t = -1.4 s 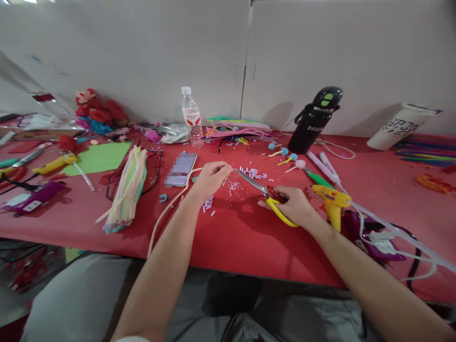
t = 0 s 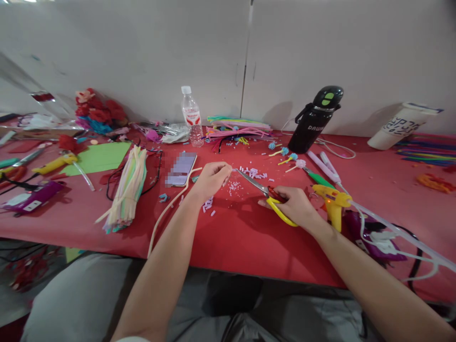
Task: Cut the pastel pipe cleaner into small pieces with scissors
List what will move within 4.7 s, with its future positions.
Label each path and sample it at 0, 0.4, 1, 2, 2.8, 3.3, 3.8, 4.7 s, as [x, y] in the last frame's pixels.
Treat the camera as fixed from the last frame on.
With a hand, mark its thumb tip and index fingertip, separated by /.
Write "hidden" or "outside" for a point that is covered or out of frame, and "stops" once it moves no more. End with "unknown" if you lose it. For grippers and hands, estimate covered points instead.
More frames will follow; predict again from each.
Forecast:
yellow-handled scissors: [269, 195] [270, 194] [270, 194] [269, 194] [270, 195] [270, 195] [270, 192] [283, 177]
left hand: [230, 169]/[227, 181] [229, 169]/[224, 178] [230, 167]/[226, 178] [230, 168]/[231, 175] [232, 166]/[232, 170] [233, 167]/[233, 171] [232, 167]/[231, 172] [225, 175]/[227, 174]
right hand: [262, 204]/[281, 204] [262, 202]/[283, 203] [262, 203]/[280, 202] [261, 203]/[281, 202] [262, 204]/[281, 203] [262, 204]/[281, 204] [263, 202]/[283, 202] [274, 184]/[288, 189]

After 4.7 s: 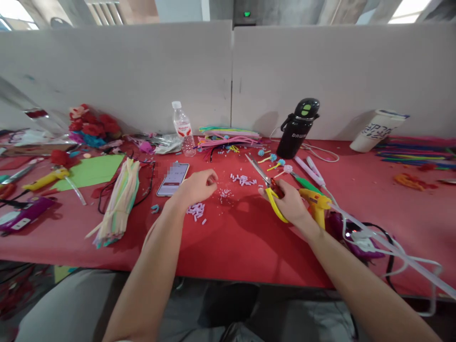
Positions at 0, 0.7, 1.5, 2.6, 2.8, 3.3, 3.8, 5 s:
yellow-handled scissors: [269, 184] [266, 187] [262, 188] [262, 190] [261, 192] [260, 195] stops
left hand: [216, 184]/[218, 182] [232, 174]/[231, 172] [225, 172]/[224, 171] [227, 169]/[226, 169] [224, 173]/[224, 168] [223, 177]/[223, 175] [220, 172]/[219, 182] [221, 172]/[220, 184]
right hand: [261, 191]/[275, 195] [259, 194]/[276, 198] [257, 196]/[273, 199] [255, 199]/[271, 201] [254, 201]/[271, 203] [253, 204]/[271, 204] stops

